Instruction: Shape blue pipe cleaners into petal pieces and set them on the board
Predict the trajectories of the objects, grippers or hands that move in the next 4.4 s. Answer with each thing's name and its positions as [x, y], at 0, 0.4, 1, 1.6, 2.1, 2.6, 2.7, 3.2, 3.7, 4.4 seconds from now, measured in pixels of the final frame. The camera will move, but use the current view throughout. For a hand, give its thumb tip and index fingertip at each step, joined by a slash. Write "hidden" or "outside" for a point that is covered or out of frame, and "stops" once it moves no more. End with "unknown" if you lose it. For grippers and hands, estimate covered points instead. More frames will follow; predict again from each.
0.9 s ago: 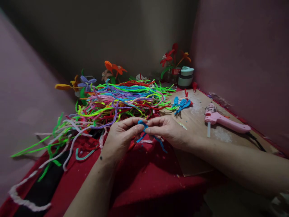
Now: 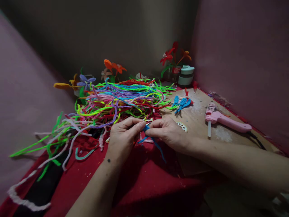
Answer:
blue pipe cleaner petal: [147, 130] [146, 129] [150, 120] [151, 120] [155, 118] [152, 119] [150, 120] [148, 121] [146, 124] [148, 124]
left hand: [146, 124]/[146, 127] [142, 120]/[142, 124] [149, 126]/[146, 126] [151, 127]/[148, 131] [155, 135]/[149, 137] [150, 124]/[146, 123] [152, 126]/[148, 123] [151, 127]/[148, 128] [148, 127]/[146, 131] [148, 125]/[145, 134]
right hand: [147, 133]/[154, 140] [146, 132]/[154, 136] [149, 121]/[155, 127] [148, 120]/[154, 124] [152, 115]/[157, 120] [150, 118]/[156, 122] [149, 119]/[154, 124] [149, 119]/[154, 126] [149, 121]/[148, 121] [149, 119]/[152, 124]

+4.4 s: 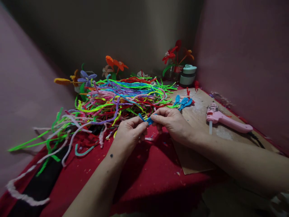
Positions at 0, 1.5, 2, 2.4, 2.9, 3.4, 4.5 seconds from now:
blue pipe cleaner petal: [149, 121] [154, 120] [150, 124] [152, 122] [155, 118] [151, 123] [182, 87]
left hand: [150, 123]/[146, 132] [149, 126]/[152, 127] [150, 127]/[148, 132] [149, 129]/[147, 133] [147, 124]/[147, 127] [148, 129]/[152, 141] [177, 93]/[175, 99]
right hand: [151, 116]/[154, 122] [149, 124]/[152, 126] [151, 126]/[148, 128] [152, 126]/[150, 129] [151, 124]/[150, 125] [151, 129]/[149, 130] [145, 178]/[152, 173]

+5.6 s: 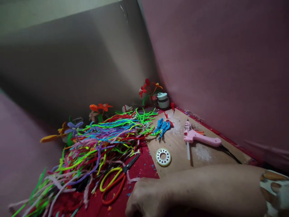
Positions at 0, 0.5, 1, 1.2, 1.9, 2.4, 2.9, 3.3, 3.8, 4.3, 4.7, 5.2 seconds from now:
blue pipe cleaner petal: [159, 125] [159, 123] [157, 113] [141, 114] [135, 142] [134, 143] [134, 143] [138, 140] [128, 131] [158, 124] [158, 123] [157, 126]

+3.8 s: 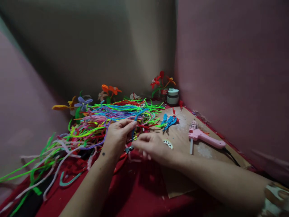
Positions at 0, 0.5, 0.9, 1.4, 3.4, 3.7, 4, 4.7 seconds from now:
blue pipe cleaner petal: [139, 115] [165, 117] [166, 116] [164, 118] stops
long blue pipe cleaner: hidden hidden hidden hidden [106, 107] [108, 117] [112, 158] [120, 135]
left hand: [141, 123]/[139, 126] [164, 117]/[163, 121] [163, 116]/[163, 118] [142, 116]/[143, 119] [87, 102]/[92, 101] [66, 99]/[72, 90] [93, 126]/[102, 119] [122, 130]/[130, 131]
right hand: [134, 145]/[139, 151] [127, 205]/[129, 198] [128, 208]/[135, 201] [128, 209]/[136, 200] [114, 198]/[124, 196] [110, 200]/[117, 195] [115, 163]/[110, 160] [132, 130]/[131, 136]

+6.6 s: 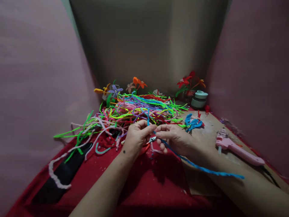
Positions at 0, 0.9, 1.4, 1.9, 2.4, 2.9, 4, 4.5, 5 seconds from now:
long blue pipe cleaner: [181, 157] [185, 147] [183, 139] [181, 137] [162, 139] [155, 132] [162, 127] [168, 125] [177, 119]
red and yellow handled scissors: [149, 142] [149, 142] [147, 142] [145, 130] [157, 127] [150, 124] [143, 128] [144, 124] [159, 134]
left hand: [157, 126]/[152, 131] [150, 130]/[147, 132] [145, 143]/[148, 138] [143, 134]/[148, 127] [168, 133]/[164, 125] [159, 131]/[160, 126] [151, 133]/[151, 133] [152, 127]/[150, 125] [161, 142]/[164, 132]
right hand: [157, 137]/[155, 137] [170, 127]/[171, 128] [172, 124]/[173, 124] [170, 124]/[172, 125] [171, 123]/[174, 124] [172, 120]/[172, 125] [170, 124]/[168, 121] [169, 124]/[170, 126] [173, 120]/[172, 125]

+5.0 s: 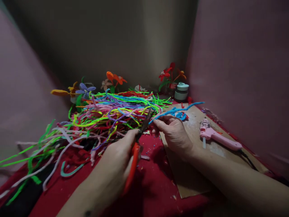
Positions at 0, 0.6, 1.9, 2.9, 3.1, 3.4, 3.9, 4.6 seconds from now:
long blue pipe cleaner: [158, 118] [153, 121] [152, 122] [144, 132] [144, 133] [142, 137] [140, 143] [142, 130]
red and yellow handled scissors: [138, 142] [139, 139] [139, 140] [137, 130] [139, 131] [136, 133] [133, 132] [113, 128]
left hand: [141, 151]/[144, 136] [132, 147]/[134, 132] [130, 149]/[135, 143] [136, 143]/[135, 124] [140, 142]/[137, 125] [145, 143]/[138, 129] [147, 143]/[137, 128] [120, 132]/[116, 122]
right hand: [154, 120]/[153, 126] [153, 122]/[151, 125] [152, 124]/[152, 126] [145, 135]/[144, 137] [146, 134]/[144, 136] [150, 125]/[152, 128] [148, 129]/[147, 131] [152, 121]/[153, 122]

